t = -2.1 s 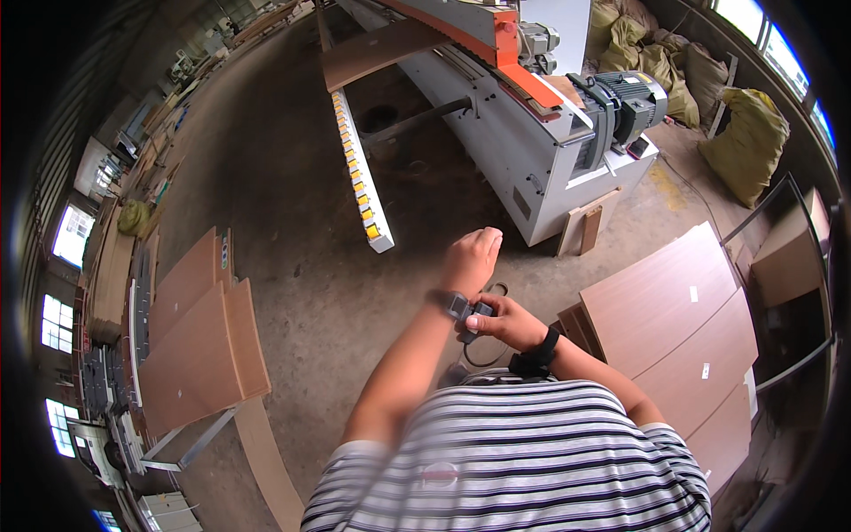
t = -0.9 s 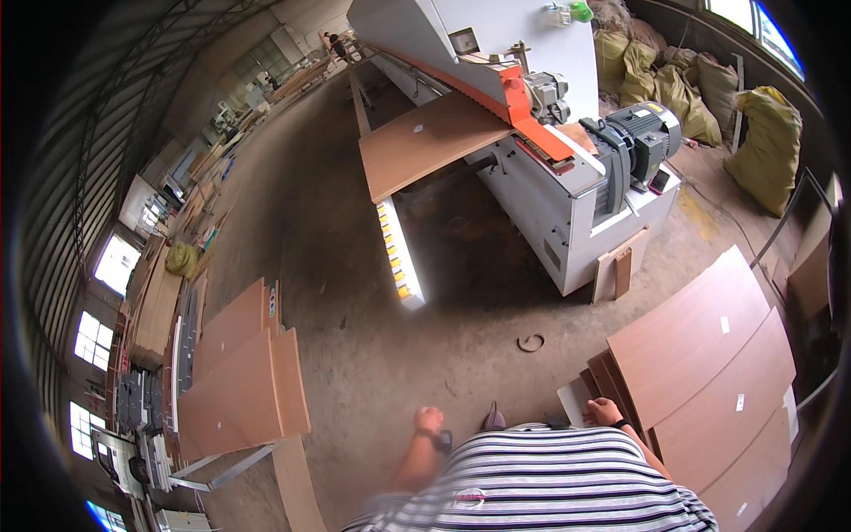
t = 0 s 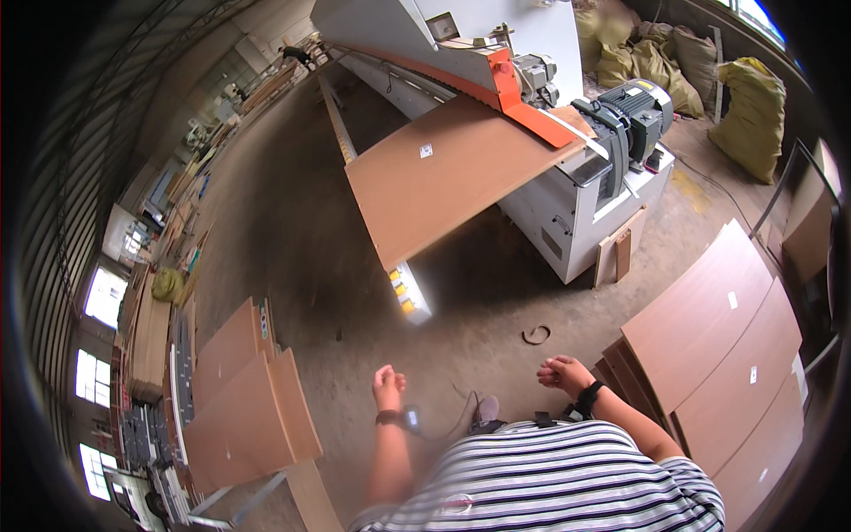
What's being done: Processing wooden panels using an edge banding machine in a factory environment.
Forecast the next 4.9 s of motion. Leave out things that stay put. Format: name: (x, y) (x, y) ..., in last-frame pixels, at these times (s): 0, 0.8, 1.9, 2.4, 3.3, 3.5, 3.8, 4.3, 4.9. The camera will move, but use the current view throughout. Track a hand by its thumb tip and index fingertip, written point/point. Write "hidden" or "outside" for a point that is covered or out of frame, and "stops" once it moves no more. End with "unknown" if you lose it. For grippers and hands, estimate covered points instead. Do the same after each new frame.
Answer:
large square wooden panel: (445, 170) (477, 223) (676, 383) (710, 440) (750, 490) (751, 479) (753, 472) stops
left hand: (389, 367)/(393, 365) (357, 266)/(363, 266) (591, 320)/(586, 329) (675, 347)/(664, 360) (734, 450)/(720, 452) (726, 452)/(716, 454) (697, 446)/(693, 446) (544, 460)/(545, 458) (453, 497)/(455, 498)
right hand: (550, 358)/(546, 363) (458, 319)/(452, 312) (664, 505)/(656, 509) outside unknown

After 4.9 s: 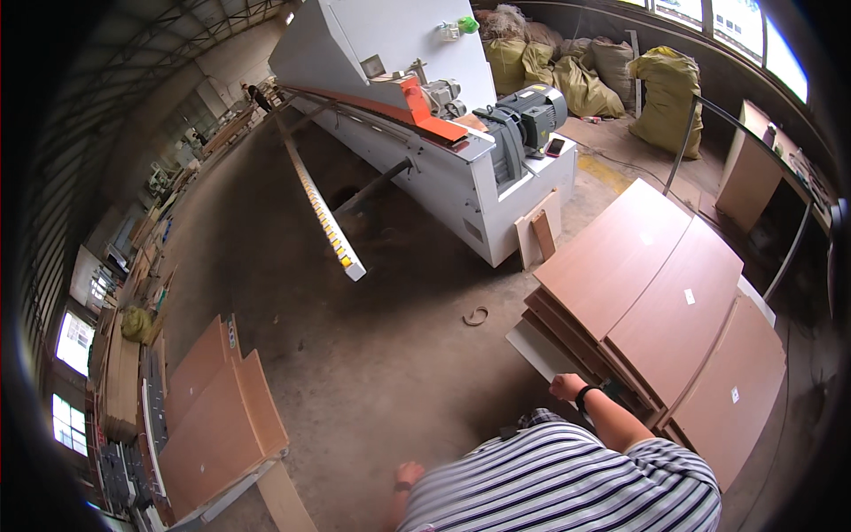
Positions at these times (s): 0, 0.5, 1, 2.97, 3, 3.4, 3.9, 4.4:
thin wooden strip: hidden (470, 138) (484, 151) (703, 308) stops
left hand: (413, 462)/(415, 464) (425, 404)/(429, 408) (402, 365)/(404, 366) (441, 322)/(443, 325) (438, 325)/(440, 328) (418, 308)/(422, 309) (391, 261)/(395, 261) (374, 218)/(381, 221)
right hand: (549, 390)/(553, 388) (563, 319)/(564, 323) (505, 173)/(515, 155) (614, 358)/(619, 358) (604, 358)/(607, 359) (563, 330)/(568, 328) (538, 329)/(542, 328) (575, 318)/(576, 321)

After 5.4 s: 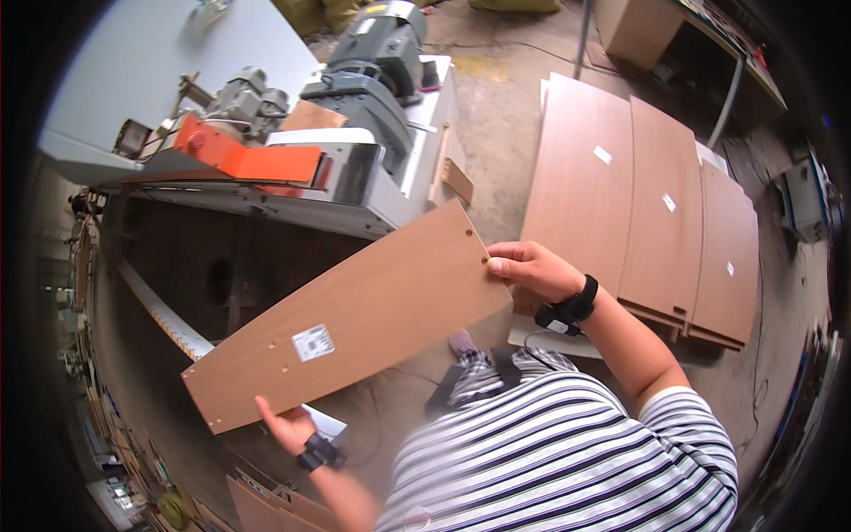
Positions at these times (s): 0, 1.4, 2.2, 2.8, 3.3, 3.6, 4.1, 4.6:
narrow wooden panel with drilled holes: (352, 319) (402, 419) (576, 293) (702, 271) (677, 213) (663, 205) stops
left hand: (256, 398)/(262, 383) (184, 448)/(188, 454) (566, 245)/(551, 248) (697, 279)/(711, 252) (443, 359)/(436, 352) (424, 416)/(423, 416) (408, 460)/(412, 456) (388, 474)/(393, 473)
right hand: (502, 249)/(490, 256) (573, 320)/(551, 311) (741, 314)/(715, 281) (677, 356)/(680, 336) (657, 295)/(652, 293) (597, 311)/(594, 313) (511, 326)/(506, 323) (446, 345)/(447, 346)

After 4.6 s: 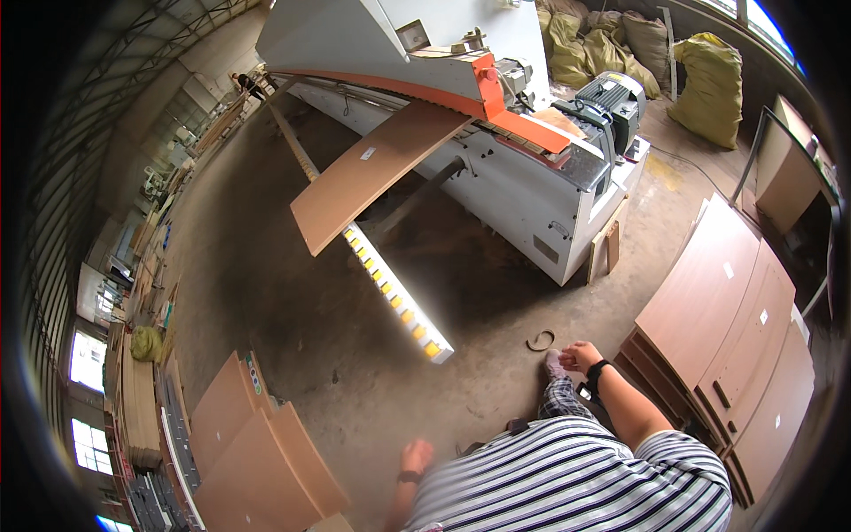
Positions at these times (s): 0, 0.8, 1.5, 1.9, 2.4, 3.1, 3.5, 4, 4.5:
medium rectangular wooden panel: (376, 170) (429, 188) (482, 241) (552, 301) (640, 306) (729, 283) (726, 292) stops
left hand: (420, 438)/(424, 441) (419, 433)/(418, 433) (363, 362)/(376, 365) (407, 408)/(401, 392) (573, 348)/(562, 322) (681, 351)/(681, 355) (630, 341)/(626, 342) (479, 436)/(479, 435) (506, 426)/(504, 427)
right hand: (567, 344)/(566, 346) (479, 181)/(473, 193) (543, 237)/(533, 234) (620, 330)/(611, 321) (672, 342)/(665, 336) (706, 374)/(698, 374) (683, 387)/(697, 374) (674, 360)/(676, 342) (673, 353)/(673, 333)

